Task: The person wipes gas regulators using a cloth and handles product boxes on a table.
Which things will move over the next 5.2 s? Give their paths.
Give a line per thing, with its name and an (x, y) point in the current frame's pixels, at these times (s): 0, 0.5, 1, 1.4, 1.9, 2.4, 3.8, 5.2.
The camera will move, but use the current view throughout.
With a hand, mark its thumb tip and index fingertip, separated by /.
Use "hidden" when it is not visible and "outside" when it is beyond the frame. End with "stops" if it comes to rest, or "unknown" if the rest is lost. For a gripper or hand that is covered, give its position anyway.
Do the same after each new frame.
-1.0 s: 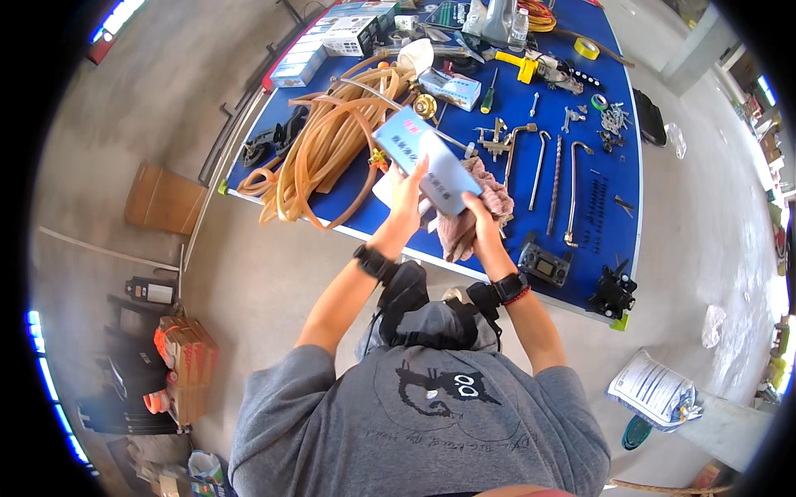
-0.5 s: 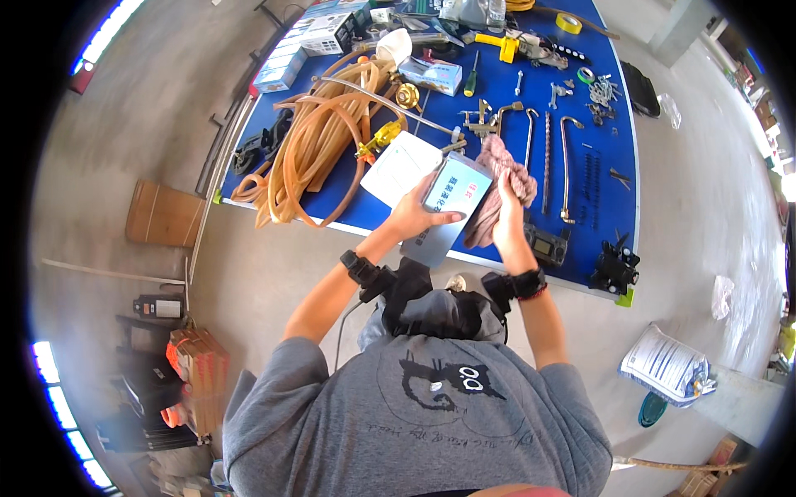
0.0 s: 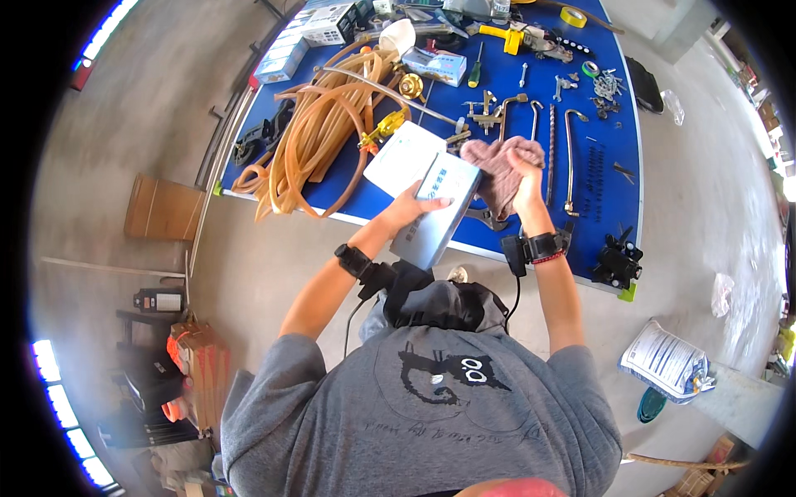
light blue product box: (438, 211) (407, 174) (409, 161) (413, 162) (378, 167) (322, 265) (203, 143) (206, 158)
pink cloth: (500, 171) (437, 139) (431, 171) (423, 192) (454, 233) (372, 280) (250, 159) (279, 111)
left hand: (448, 200)/(432, 182) (391, 138)/(396, 149) (390, 134)/(400, 147) (416, 146)/(413, 151) (376, 137)/(393, 148) (329, 248)/(324, 228) (217, 142)/(217, 129) (208, 160)/(214, 154)
right hand: (508, 150)/(501, 145) (416, 148)/(420, 130) (413, 199)/(404, 174) (410, 229)/(400, 208) (462, 199)/(444, 204) (360, 226)/(345, 229) (257, 130)/(253, 134) (272, 121)/(268, 114)

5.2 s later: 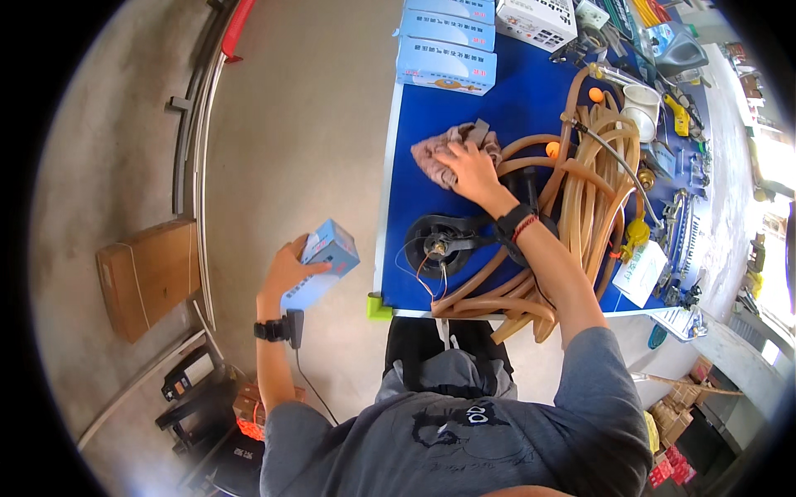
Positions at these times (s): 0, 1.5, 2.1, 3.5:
light blue product box: (320, 263) (450, 99) stops
pink cloth: (454, 153) (459, 200) (489, 186) (671, 276)
left hand: (327, 266)/(310, 237) (426, 116)/(404, 72) (407, 171)/(400, 122) (612, 297)/(604, 284)
right hand: (450, 174)/(437, 158) (454, 213)/(447, 204) (492, 202)/(496, 188) (666, 284)/(676, 271)

